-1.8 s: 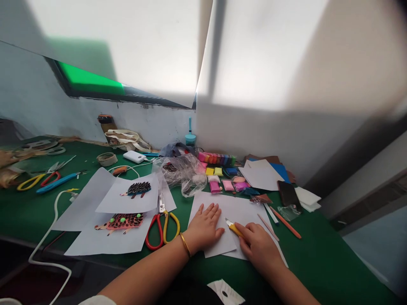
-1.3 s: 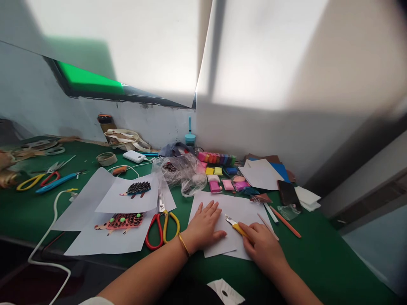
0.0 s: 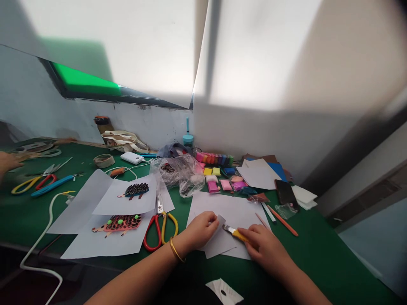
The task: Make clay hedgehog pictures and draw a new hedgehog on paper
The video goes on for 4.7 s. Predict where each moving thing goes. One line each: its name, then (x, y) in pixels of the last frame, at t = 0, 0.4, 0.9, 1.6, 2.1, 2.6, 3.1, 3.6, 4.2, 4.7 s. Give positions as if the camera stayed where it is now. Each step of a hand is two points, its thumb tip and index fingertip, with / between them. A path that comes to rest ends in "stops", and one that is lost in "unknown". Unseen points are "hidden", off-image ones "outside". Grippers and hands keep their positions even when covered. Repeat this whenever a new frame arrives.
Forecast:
yellow utility knife: (239, 235) (235, 227) (234, 226) (234, 225) (235, 228) (235, 229) (235, 228) (236, 227) (235, 226) (234, 224)
left hand: (219, 221)/(217, 226) (223, 221)/(220, 209) (226, 230)/(221, 209) (227, 231)/(222, 210) (227, 236)/(224, 212) unknown
right hand: (248, 240)/(237, 230) (242, 231)/(232, 222) (240, 230)/(231, 221) (241, 230)/(232, 220) (243, 232)/(233, 222) (243, 234)/(233, 223) (243, 233)/(233, 222) (243, 232)/(234, 221) (242, 231)/(233, 220) (241, 229)/(232, 218)

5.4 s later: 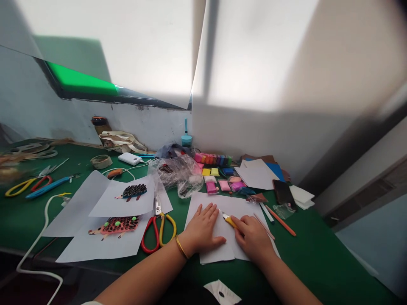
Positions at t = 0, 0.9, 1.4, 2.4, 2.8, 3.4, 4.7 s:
yellow utility knife: (233, 224) (250, 222) (265, 219) (277, 222) (287, 233) stops
small white paper sheet: (214, 237) (212, 232) (212, 231) (214, 234) (214, 229) (197, 203) (190, 204)
small white paper sheet: hidden hidden hidden hidden (234, 218) (223, 226) (228, 219)
left hand: (227, 242)/(221, 212) (216, 218)/(212, 218) (212, 220)/(210, 210) (213, 220)/(208, 210) (210, 211)/(210, 208) (187, 194)/(191, 183) (223, 246)/(224, 214)
right hand: (239, 228)/(231, 217) (253, 226)/(249, 215) (268, 222)/(264, 213) (277, 223)/(275, 214) (253, 220)/(247, 214) (236, 232)/(230, 219) (241, 227)/(230, 215)

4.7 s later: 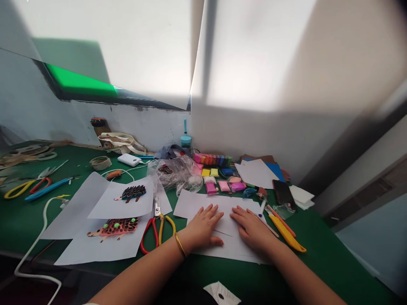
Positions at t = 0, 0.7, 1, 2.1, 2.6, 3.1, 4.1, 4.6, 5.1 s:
small white paper sheet: (228, 219) (230, 217) (229, 217) (241, 208) (230, 216) (235, 217) (231, 220) stops
white marker pen with blue end: (262, 208) (262, 208) (262, 208) (262, 208) (262, 208) (263, 205) (240, 210) (244, 212) (260, 203)
left hand: (223, 247)/(224, 215) (221, 238)/(217, 216) (221, 236)/(217, 217) (221, 223)/(220, 214) (216, 209)/(220, 203) (224, 240)/(225, 224) (231, 223)/(227, 216) (232, 221)/(225, 220) (218, 217)/(217, 217)
right hand: (241, 227)/(230, 216) (243, 222)/(236, 211) (241, 221)/(234, 212) (244, 214)/(240, 205) (247, 215)/(244, 203) (266, 214)/(258, 208) (246, 206)/(245, 205) (242, 206)/(240, 213) (257, 197)/(255, 196)

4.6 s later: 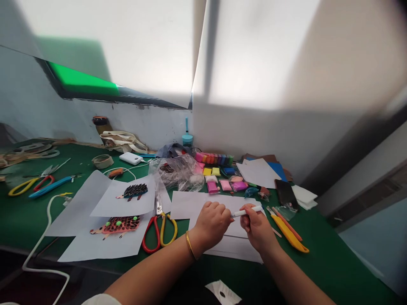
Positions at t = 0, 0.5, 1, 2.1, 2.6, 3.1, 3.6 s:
white marker pen with blue end: (245, 212) (261, 203) (245, 207) (237, 215) (235, 217) (236, 219) (235, 221)
left hand: (233, 220)/(226, 220) (219, 216)/(218, 216) (219, 231)/(219, 231) stops
right hand: (243, 206)/(242, 212) (258, 196)/(256, 195) (241, 204)/(238, 203) (233, 210)/(233, 216) (231, 213)/(231, 218) (231, 216)/(232, 221) (231, 217)/(232, 223)

